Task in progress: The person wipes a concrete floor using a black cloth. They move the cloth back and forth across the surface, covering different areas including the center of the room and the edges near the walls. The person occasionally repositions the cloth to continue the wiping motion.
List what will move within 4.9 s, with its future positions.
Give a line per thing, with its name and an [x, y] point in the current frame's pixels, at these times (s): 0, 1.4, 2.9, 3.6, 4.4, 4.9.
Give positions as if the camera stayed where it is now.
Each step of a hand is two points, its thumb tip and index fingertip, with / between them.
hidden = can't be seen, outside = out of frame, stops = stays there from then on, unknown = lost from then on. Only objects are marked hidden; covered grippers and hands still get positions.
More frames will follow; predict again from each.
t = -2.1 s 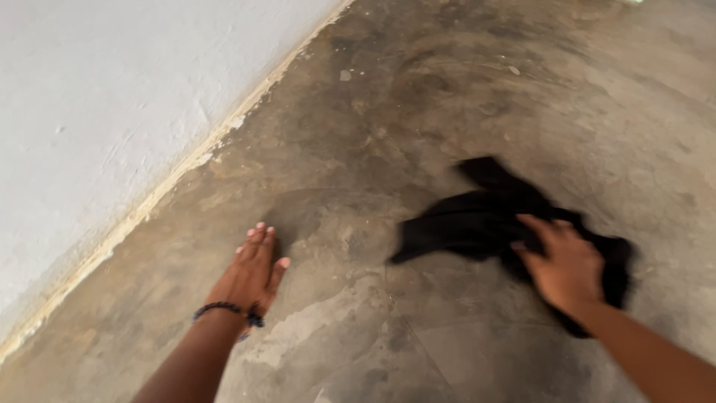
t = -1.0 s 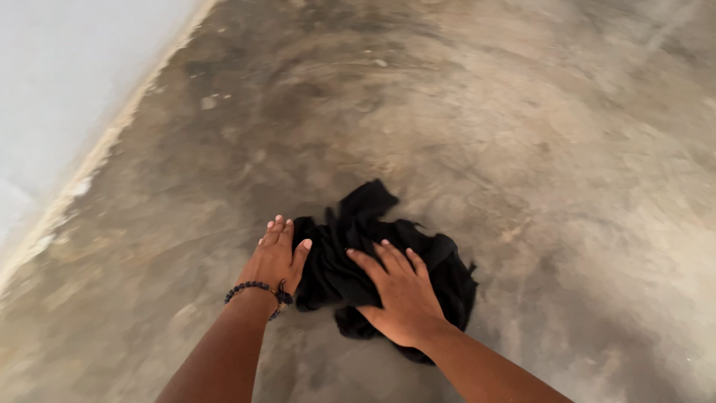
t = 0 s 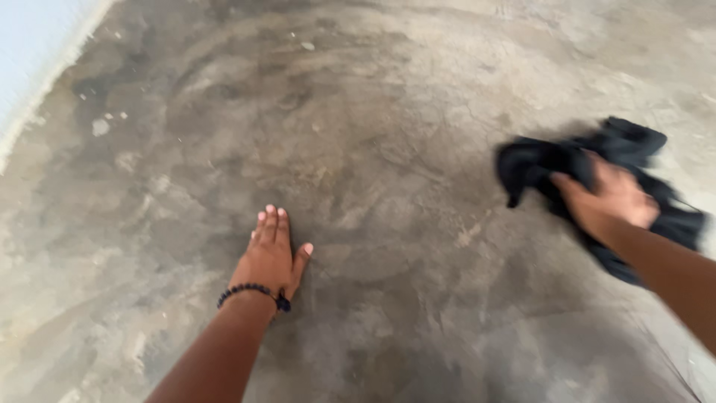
black cloth: [602, 188] outside outside outside outside outside
left hand: [308, 244]/[278, 212] [295, 331]/[265, 294] unknown
right hand: [558, 180]/[595, 151] outside outside outside outside outside

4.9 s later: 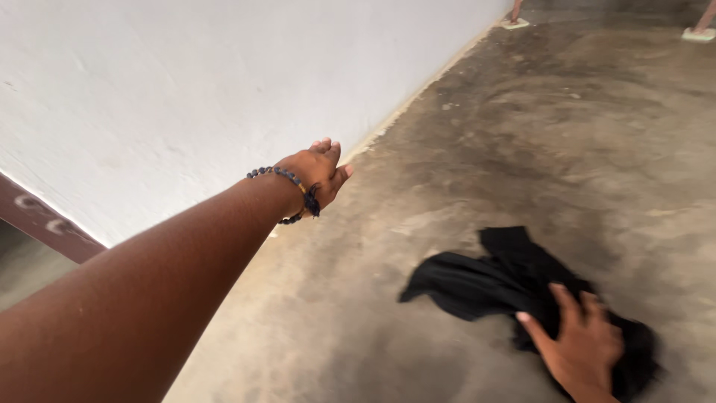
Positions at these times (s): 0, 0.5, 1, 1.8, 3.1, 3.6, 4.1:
black cloth: [526, 297] [492, 252] [265, 240] [470, 264] [573, 341] outside outside
left hand: [347, 167]/[332, 143] [248, 159]/[237, 144] [250, 184]/[247, 166] [357, 198]/[355, 179] [483, 236]/[475, 215] [537, 277]/[527, 249] [697, 396]/[654, 312]
right hand: [524, 318]/[558, 289] [436, 252]/[480, 223] [231, 282]/[245, 244] [484, 293]/[497, 249] [552, 370]/[573, 318] outside outside

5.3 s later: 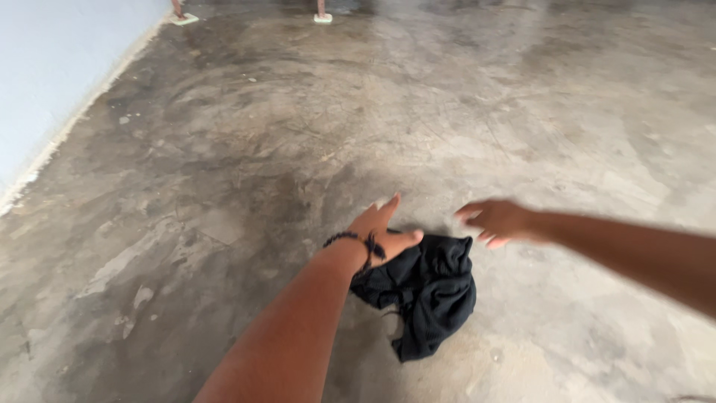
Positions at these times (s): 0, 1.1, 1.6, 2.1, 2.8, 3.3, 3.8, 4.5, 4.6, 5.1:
black cloth: [425, 287] [485, 231] [491, 208] [486, 178] [460, 147] [455, 144] [409, 132] [537, 171] [531, 167] [380, 124]
left hand: [422, 237]/[395, 195] [462, 250]/[444, 205] [526, 241]/[519, 196] [521, 202]/[509, 170] [480, 174]/[482, 144] [474, 170]/[478, 141] [432, 141]/[410, 121] [558, 199]/[560, 172] [546, 193]/[548, 168] [400, 136]/[376, 120]
right hand: [464, 220]/[460, 214] [502, 241]/[497, 214] [527, 229]/[518, 205] [534, 226]/[545, 198] [508, 216]/[537, 194] [506, 214]/[532, 191] [516, 218]/[538, 197] [585, 192]/[584, 197] [592, 178]/[598, 177] [564, 153]/[573, 145]

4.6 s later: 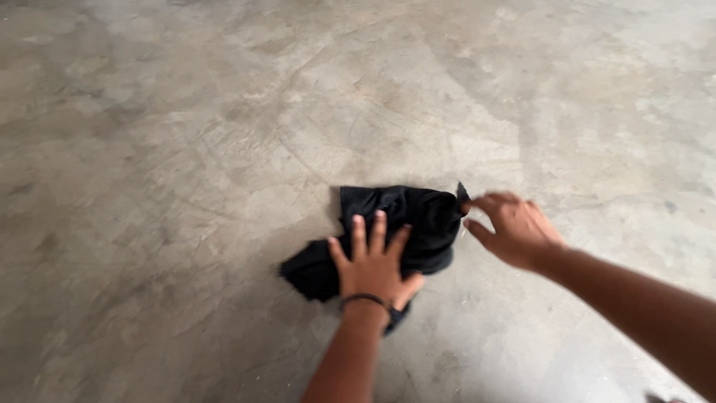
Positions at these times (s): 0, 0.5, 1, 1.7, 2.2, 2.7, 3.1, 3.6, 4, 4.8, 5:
black cloth: [380, 241] [91, 287] [260, 199] [376, 251] [364, 224] [415, 134] [367, 93] [345, 123] [332, 125] [324, 124] [324, 116]
left hand: [422, 276]/[402, 224] [154, 274]/[87, 270] [326, 202]/[275, 172] [419, 295]/[403, 242] [367, 214]/[339, 185] [426, 107]/[376, 85] [385, 41]/[334, 37] [323, 108]/[286, 93] [307, 108]/[274, 105] [281, 78]/[267, 71] [278, 92]/[266, 87]
right hand: [464, 224]/[465, 207] [414, 206]/[414, 177] [447, 193]/[447, 171] [432, 243]/[429, 207] [385, 214]/[394, 185] [445, 66]/[440, 67] [386, 75]/[366, 43] [383, 108]/[345, 79] [357, 141]/[345, 130] [365, 133]/[346, 122] [314, 127]/[316, 101]

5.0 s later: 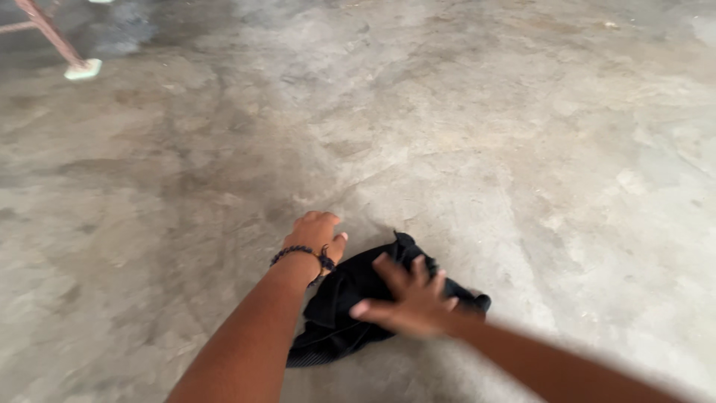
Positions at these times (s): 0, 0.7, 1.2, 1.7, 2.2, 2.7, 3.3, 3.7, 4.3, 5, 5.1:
black cloth: [378, 297] [524, 238] [408, 244] [461, 226] [520, 185] [348, 218] [567, 160] [510, 137] [385, 147] [492, 231] [466, 261]
left hand: [342, 236]/[334, 220] [344, 222]/[338, 212] [339, 215]/[335, 204] [344, 217]/[335, 204] [341, 209]/[333, 199] [275, 189]/[279, 190] [343, 187]/[334, 179] [339, 187]/[333, 182] [343, 195]/[339, 184] [362, 214]/[355, 207] [370, 222]/[363, 215]
right hand: [358, 313]/[382, 259] [511, 241]/[529, 215] [374, 295]/[371, 260] [439, 257]/[433, 227] [470, 190]/[492, 163] [314, 251]/[307, 232] [546, 157]/[571, 140] [487, 133]/[508, 112] [371, 170]/[366, 152] [455, 262]/[459, 234] [431, 301]/[431, 271]

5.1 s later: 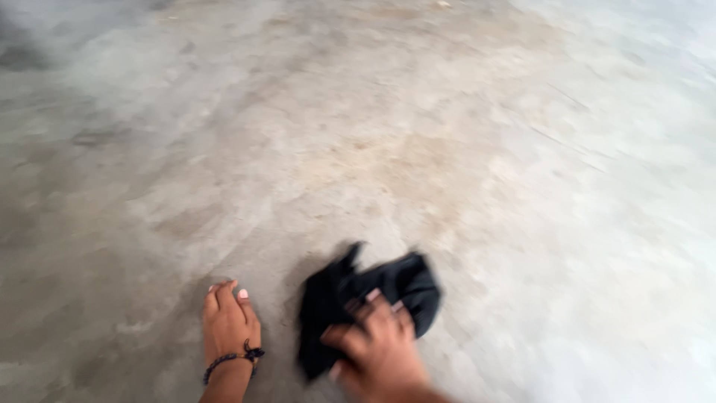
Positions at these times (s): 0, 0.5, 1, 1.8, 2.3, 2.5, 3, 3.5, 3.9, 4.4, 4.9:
black cloth: [367, 308] [381, 373] [465, 273] [478, 335] [513, 253] [536, 196] [513, 107] [493, 130] [468, 110] [464, 123] [471, 127]
left hand: [242, 293]/[233, 284] [293, 324]/[278, 308] [287, 326]/[272, 304] [283, 324]/[266, 303] [366, 227]/[341, 194] [414, 205]/[387, 150] [483, 161]/[463, 45] [465, 125]/[464, 78] [454, 104]/[447, 63] [433, 62]/[418, 46] [356, 12]/[353, 38]
right hand: [340, 372]/[330, 336] outside [430, 292]/[435, 261] [467, 380]/[448, 348] [516, 279]/[490, 247] [547, 221]/[517, 188] [525, 120]/[524, 56] [497, 110]/[507, 67] [477, 96]/[467, 61] [499, 126]/[491, 127] [549, 128]/[531, 136]

